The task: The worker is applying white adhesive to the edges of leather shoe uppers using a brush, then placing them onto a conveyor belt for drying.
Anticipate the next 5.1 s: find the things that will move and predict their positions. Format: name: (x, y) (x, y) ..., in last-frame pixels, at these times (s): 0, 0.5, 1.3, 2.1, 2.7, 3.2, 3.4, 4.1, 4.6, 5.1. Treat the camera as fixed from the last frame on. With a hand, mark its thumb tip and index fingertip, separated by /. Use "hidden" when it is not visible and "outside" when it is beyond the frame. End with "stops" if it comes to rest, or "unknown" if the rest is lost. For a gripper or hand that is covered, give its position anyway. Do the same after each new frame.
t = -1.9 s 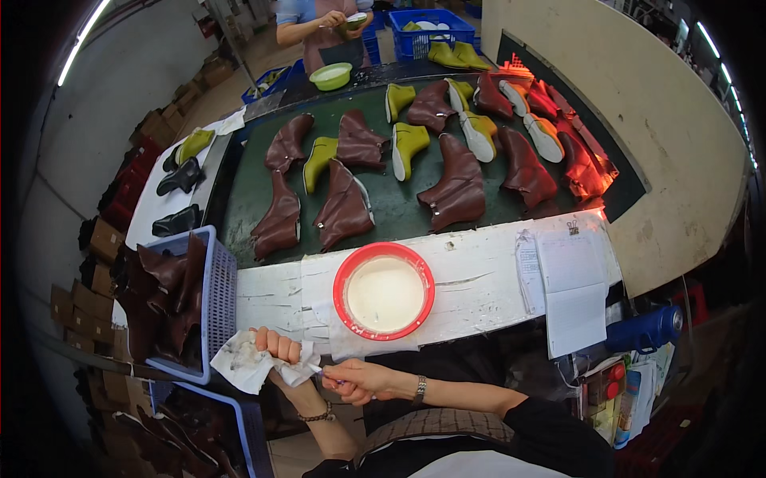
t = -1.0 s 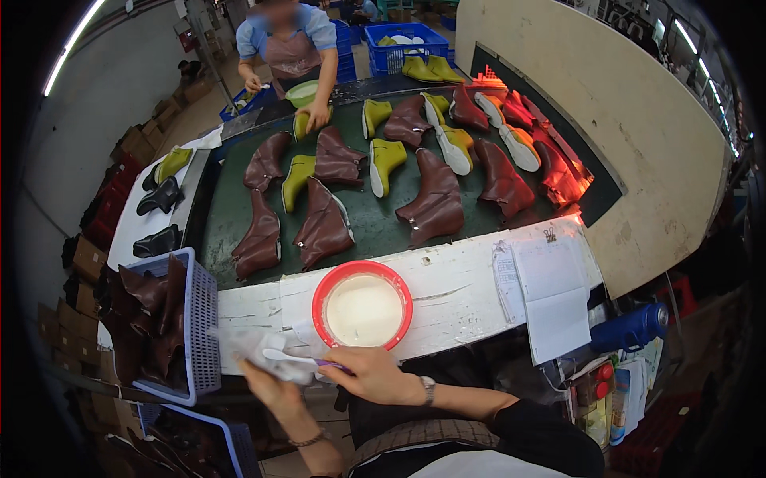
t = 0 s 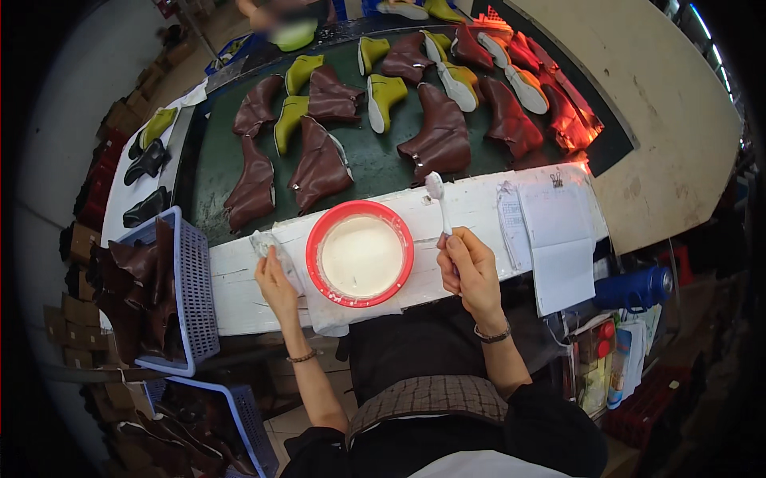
white and purple toothbrush: (445, 221) (423, 247) (429, 246) (448, 238) (452, 233) (473, 224) (474, 228) (486, 224) (476, 225) (481, 220)
left hand: (273, 260)/(262, 246) (346, 234)/(341, 210) (372, 193)/(373, 191) (410, 210)/(408, 201) (419, 200)/(417, 198) (434, 204)/(433, 213) (449, 209)/(446, 201) (430, 208)/(424, 219) (453, 211)/(449, 205) (443, 217)/(437, 211)
right hand: (451, 240)/(439, 250) (442, 251)/(426, 276) (449, 262)/(436, 276) (458, 259)/(461, 248) (458, 254)/(466, 241) (478, 244)/(480, 239) (478, 245)/(483, 239) (489, 242)/(493, 236) (479, 243)/(486, 236) (480, 239)/(487, 232)

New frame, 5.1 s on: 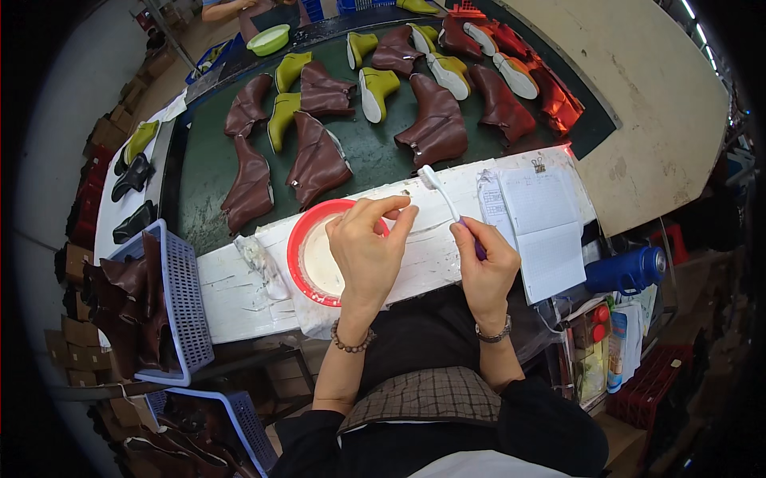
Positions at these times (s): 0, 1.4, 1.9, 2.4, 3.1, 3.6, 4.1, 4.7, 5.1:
white and purple toothbrush: (452, 209) (437, 215) (504, 202) (471, 212) (444, 211) (448, 211) (443, 213) (490, 220) (460, 224)
left hand: (413, 210)/(406, 204) (414, 201)/(405, 201) (388, 207)/(399, 218) (461, 199)/(459, 191) (428, 190)/(425, 200) (431, 191)/(426, 201) (429, 194)/(419, 205) (383, 186)/(386, 198) (447, 204)/(444, 199)
right hand: (453, 229)/(460, 221) (445, 230)/(453, 220) (508, 221)/(503, 216) (478, 232)/(478, 226) (449, 237)/(459, 227) (454, 236)/(463, 227) (448, 237)/(454, 228) (491, 243)/(493, 236) (466, 243)/(467, 234)

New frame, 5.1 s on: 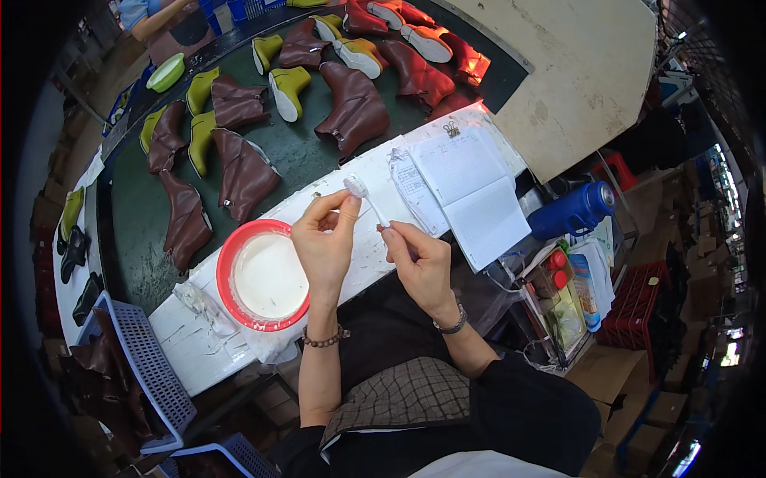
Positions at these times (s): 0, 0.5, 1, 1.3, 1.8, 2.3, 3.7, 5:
white and purple toothbrush: (377, 215) (375, 219) (405, 199) (370, 174) (364, 176) (360, 178) (268, 267) (299, 255)
brown leather boot upper: hidden hidden hidden hidden (96, 397) (185, 338) (249, 357) (204, 329)
left hand: (357, 199)/(354, 194) (347, 200)/(347, 204) (372, 253)/(376, 264) (147, 344)/(143, 342) (88, 408)/(82, 413) (175, 380)/(172, 378) (242, 355)/(224, 321) (249, 360)/(181, 337)
right hand: (388, 233)/(388, 223) (390, 235)/(375, 242) (413, 189)/(398, 195) (370, 181)/(365, 188) (367, 188)/(363, 193) (368, 186)/(358, 186) (280, 267)/(271, 257) (303, 251)/(302, 245)

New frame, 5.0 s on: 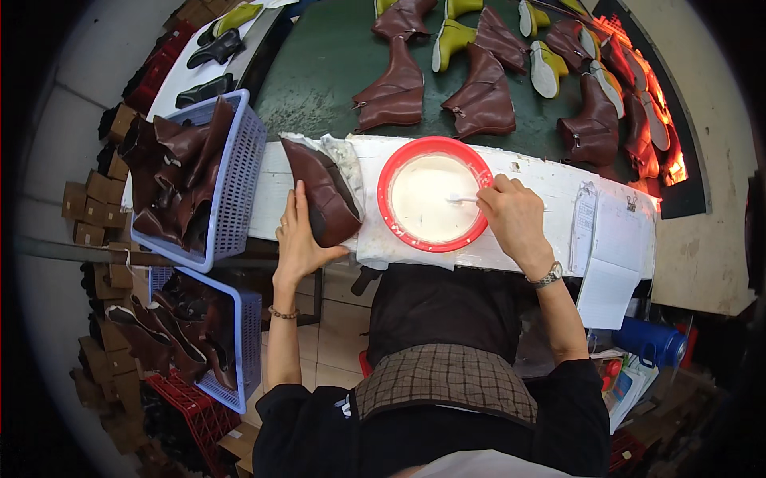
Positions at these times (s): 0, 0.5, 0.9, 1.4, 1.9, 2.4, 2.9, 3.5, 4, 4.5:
white and purple toothbrush: (475, 200) (465, 197) (489, 153) (461, 227) (475, 193) (469, 183) (457, 181) (483, 192) (517, 170) (517, 174)
brown leather boot upper: (323, 191) (348, 188) (410, 214) (378, 135) (337, 187) (341, 218) (406, 250) (402, 239) (313, 95) (335, 33)
left hand: (339, 247)/(294, 181) (339, 249)/(316, 194) (380, 275)/(366, 238) (378, 202)/(339, 166) (303, 243)/(290, 210) (300, 272)/(293, 213) (337, 289)/(361, 253) (329, 283)/(356, 251) (305, 129)/(307, 117) (335, 62)/(329, 59)
right hand: (482, 199)/(485, 194) (476, 202)/(477, 188) (493, 167)/(498, 153) (473, 232)/(475, 216) (479, 191)/(482, 186) (479, 190)/(479, 179) (473, 182)/(469, 171) (484, 197)/(484, 184) (516, 180)/(515, 177) (514, 185)/(513, 180)

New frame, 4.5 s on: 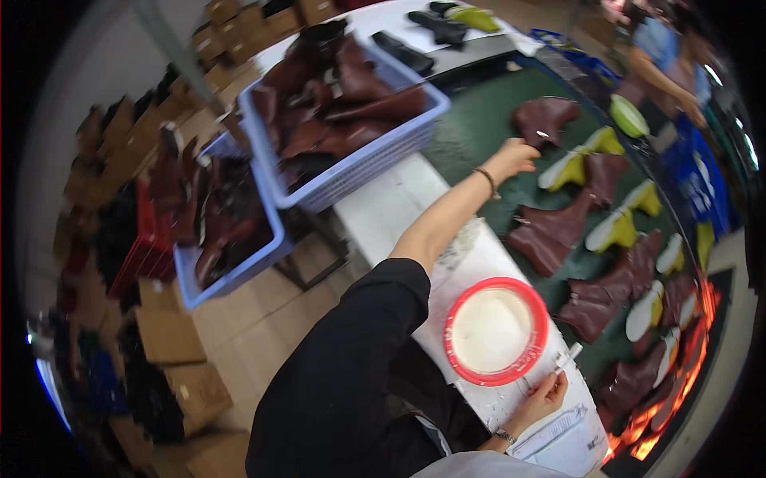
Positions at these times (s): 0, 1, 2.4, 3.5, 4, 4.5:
white and purple toothbrush: (560, 367) (571, 361) (525, 352) (538, 352) (540, 348) (521, 358)
brown leather boot upper: (168, 179) (189, 161) (444, 345) (429, 224) (487, 301) (503, 293)
left hand: (538, 153)/(534, 143) (192, 155)/(168, 140) (470, 317)/(473, 310) (385, 250)/(417, 205) (403, 313)/(446, 296) (425, 312)/(476, 263)
right hand: (551, 372)/(553, 367) (565, 369)/(567, 363) (524, 359)/(534, 353) (535, 361)/(541, 358) (541, 355)/(546, 352) (522, 364)/(534, 360)

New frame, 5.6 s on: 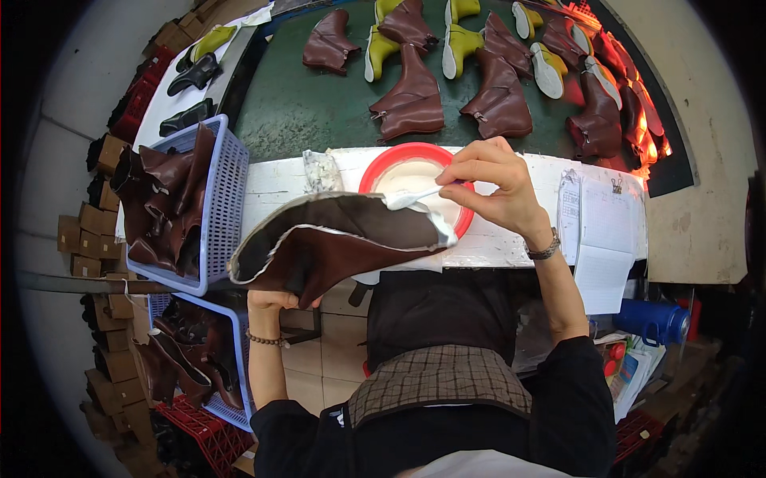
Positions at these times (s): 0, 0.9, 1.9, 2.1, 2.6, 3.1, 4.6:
white and purple toothbrush: (431, 191) (414, 202) (505, 153) (501, 151) (497, 147) (499, 151) (447, 195)
brown leather boot upper: (335, 243) (416, 271) (338, 92) (340, 101) stops
brown leather boot upper: (195, 171) (195, 171) (195, 171) (195, 171) (197, 159) (139, 167) (348, 256)
left hand: (297, 306)/(291, 234) (342, 308)/(378, 265) (333, 117)/(314, 85) (217, 138)/(209, 113) (200, 165)/(197, 154) (135, 175)/(125, 167) (355, 242)/(355, 224)
right hand: (447, 193)/(449, 181) (432, 201)/(426, 189) (507, 164)/(503, 164) (504, 163)/(500, 163) (500, 160)/(496, 159) (503, 163)/(499, 162) (453, 199)/(453, 189)

